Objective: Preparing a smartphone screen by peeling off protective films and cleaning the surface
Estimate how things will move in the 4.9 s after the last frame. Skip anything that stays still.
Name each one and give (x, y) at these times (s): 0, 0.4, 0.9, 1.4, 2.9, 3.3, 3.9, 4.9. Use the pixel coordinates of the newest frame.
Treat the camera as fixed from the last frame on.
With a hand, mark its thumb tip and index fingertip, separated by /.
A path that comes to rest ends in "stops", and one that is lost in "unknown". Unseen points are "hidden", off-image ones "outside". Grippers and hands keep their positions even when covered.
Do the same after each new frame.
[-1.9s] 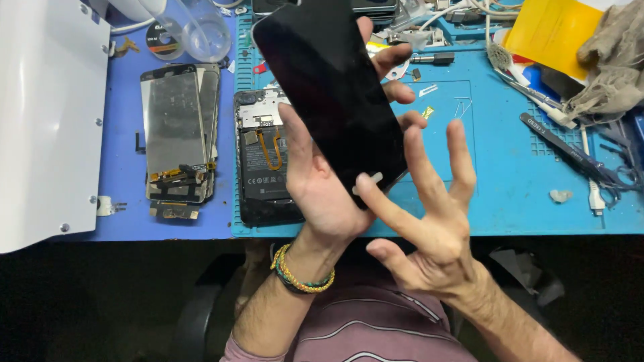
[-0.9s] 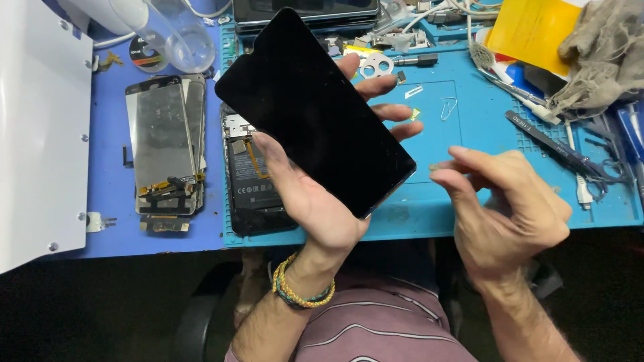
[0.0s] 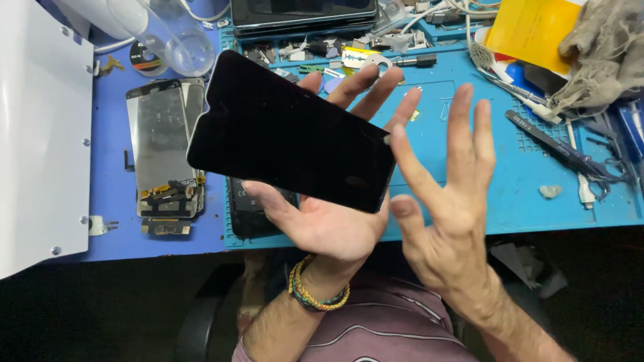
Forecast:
black smartphone screen: (292, 133) (289, 134) (292, 134) (290, 134) (301, 132) (298, 129) (304, 139) (364, 134)
small strip of clear tape: (388, 139) (380, 150) (388, 142) (381, 147) (374, 134) (365, 132) (353, 151) (409, 154)
left hand: (245, 164)/(305, 73) (245, 189)/(312, 84) (244, 189)/(318, 82) (241, 183)/(319, 77) (255, 168)/(337, 83) (259, 165)/(342, 85) (260, 166)/(346, 93) (319, 168)/(355, 115)
right hand: (400, 212)/(388, 141) (400, 207)/(385, 147) (399, 204)/(385, 141) (392, 210)/(379, 149) (368, 226)/(385, 128) (364, 223)/(376, 120) (356, 240)/(365, 145) (428, 161)/(399, 155)

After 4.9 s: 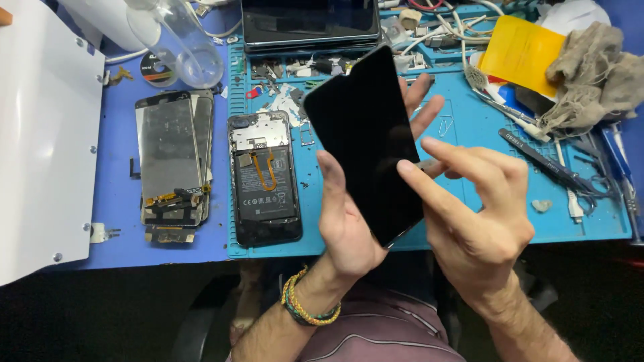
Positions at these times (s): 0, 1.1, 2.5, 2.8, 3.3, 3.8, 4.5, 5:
black smartphone screen: (370, 146) (384, 151) (377, 152) (379, 150) (364, 150) stops
small strip of clear tape: (415, 165) (411, 130) (399, 134) (395, 136) (388, 138) (385, 135) (386, 135) (387, 141)
left hand: (328, 177)/(361, 127) (363, 153)/(389, 144) (344, 150)/(382, 171) (338, 152)/(371, 182) (311, 147)/(368, 131) (321, 144)/(368, 133) (316, 148)/(366, 132) (320, 149)/(385, 125)
right hand: (433, 172)/(406, 166) (413, 218)/(428, 120) (397, 217)/(412, 127) (390, 212)/(404, 125) (388, 215)/(393, 141) (387, 210)/(392, 135) (385, 211)/(385, 144) (384, 218)/(383, 149)

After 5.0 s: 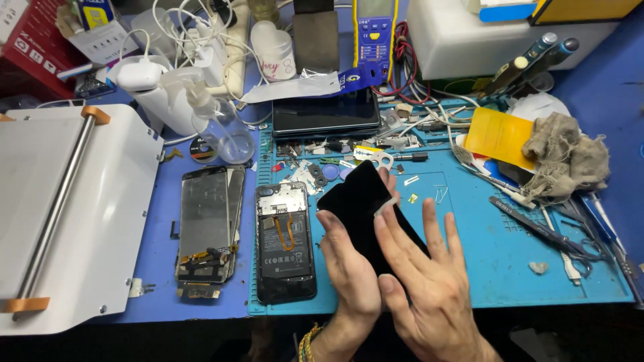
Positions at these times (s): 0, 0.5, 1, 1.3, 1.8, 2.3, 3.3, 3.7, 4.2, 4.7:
black smartphone screen: (364, 216) (362, 213) (367, 216) (372, 217) (363, 222) (360, 218) (386, 223) (385, 221) (380, 218) (368, 220)
small strip of clear tape: (384, 207) (383, 200) (381, 198) (380, 201) (377, 206) (378, 204) (410, 214) (406, 203) (399, 200) (501, 217)
left hand: (331, 213)/(385, 193) (342, 235)/(344, 207) (332, 226)/(356, 241) (333, 226)/(361, 238) (333, 223)/(370, 215) (329, 218)/(374, 202) (343, 212)/(386, 213) (349, 218)/(363, 250) (377, 209)/(390, 218) (360, 205)/(351, 181)
right hand: (386, 271)/(382, 213) (382, 275)/(379, 209) (385, 273)/(383, 203) (389, 273)/(386, 202) (386, 271)/(383, 204) (386, 264)/(381, 205) (411, 216)/(418, 209) (404, 219)/(408, 202) (411, 235)/(402, 199) (479, 219)/(503, 211)

